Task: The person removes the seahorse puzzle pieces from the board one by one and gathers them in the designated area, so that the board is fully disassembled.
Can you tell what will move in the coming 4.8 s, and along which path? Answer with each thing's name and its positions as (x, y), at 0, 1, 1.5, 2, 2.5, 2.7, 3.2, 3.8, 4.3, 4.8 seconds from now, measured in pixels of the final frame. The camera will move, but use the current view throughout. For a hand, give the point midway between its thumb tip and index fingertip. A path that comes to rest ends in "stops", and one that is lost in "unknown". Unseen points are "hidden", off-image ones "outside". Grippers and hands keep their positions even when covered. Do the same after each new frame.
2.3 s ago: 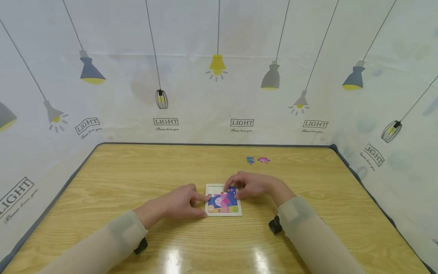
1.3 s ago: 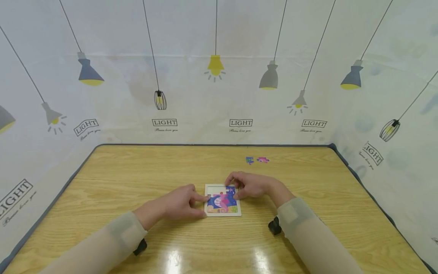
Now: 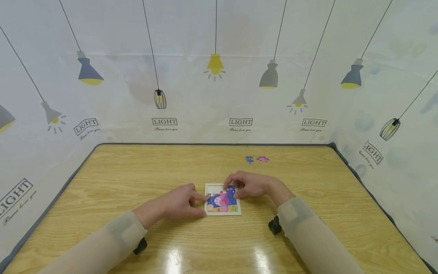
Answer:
dark blue corner puzzle piece: (231, 190) (233, 189) (235, 188) (235, 189) (237, 186) (239, 182) (240, 180) (242, 179) (250, 179) (260, 173)
right hand: (230, 190) (231, 190) (232, 188) (234, 186) (237, 185) (237, 181) (238, 176) (241, 177) (249, 177) (259, 171)

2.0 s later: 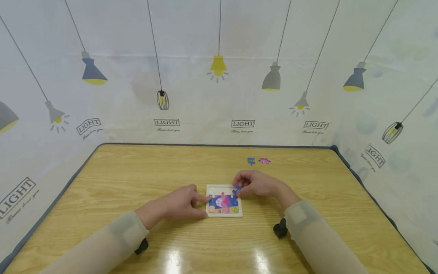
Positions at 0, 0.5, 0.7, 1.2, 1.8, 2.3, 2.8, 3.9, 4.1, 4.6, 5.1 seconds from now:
dark blue corner puzzle piece: (237, 190) (239, 188) (241, 184) (242, 182) (243, 181) (251, 181) (262, 175) (283, 165) (281, 165) (280, 164) (279, 162)
right hand: (235, 187) (238, 187) (239, 183) (240, 178) (243, 179) (251, 179) (261, 172) (280, 163) (281, 163) (280, 163) (278, 161)

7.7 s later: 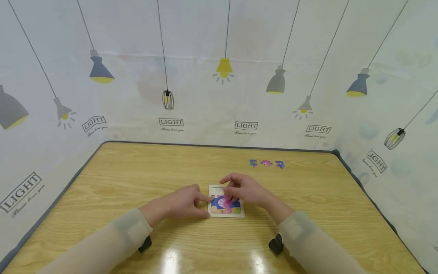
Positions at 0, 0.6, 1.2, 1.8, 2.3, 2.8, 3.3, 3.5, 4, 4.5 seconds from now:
left hand: (213, 204) (212, 197) (216, 194) stops
right hand: (223, 185) (221, 194) stops

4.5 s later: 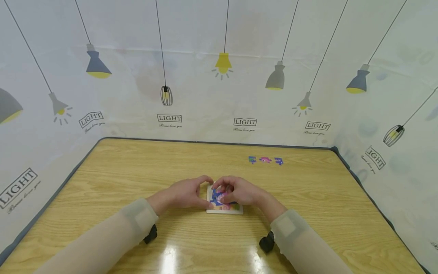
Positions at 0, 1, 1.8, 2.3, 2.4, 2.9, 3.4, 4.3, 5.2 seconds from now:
blue and white puzzle piece: (218, 195) (217, 195) (219, 186) (234, 178) (237, 178) (252, 175) (257, 173) (255, 171) (255, 170)
right hand: (218, 192) (218, 193) (221, 182) (235, 172) (238, 173) (251, 173) (254, 172) stops

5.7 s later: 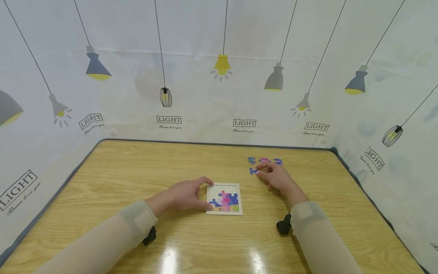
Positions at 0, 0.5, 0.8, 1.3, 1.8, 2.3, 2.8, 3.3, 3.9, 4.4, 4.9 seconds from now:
right hand: (255, 169) (256, 169) (255, 171) (235, 184) (226, 191) stops

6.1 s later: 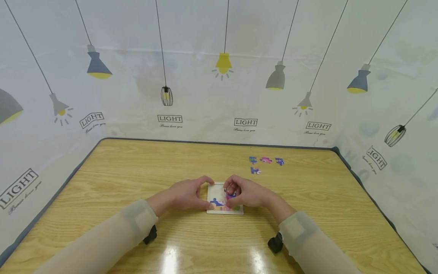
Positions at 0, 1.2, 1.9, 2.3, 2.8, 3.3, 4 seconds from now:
pink seahorse body puzzle piece: (227, 194) (230, 195) (229, 195) (228, 194) (227, 194) (230, 192) (249, 183)
right hand: (226, 193) (230, 192) (230, 192) (229, 193) (227, 192) (228, 188) (246, 181)

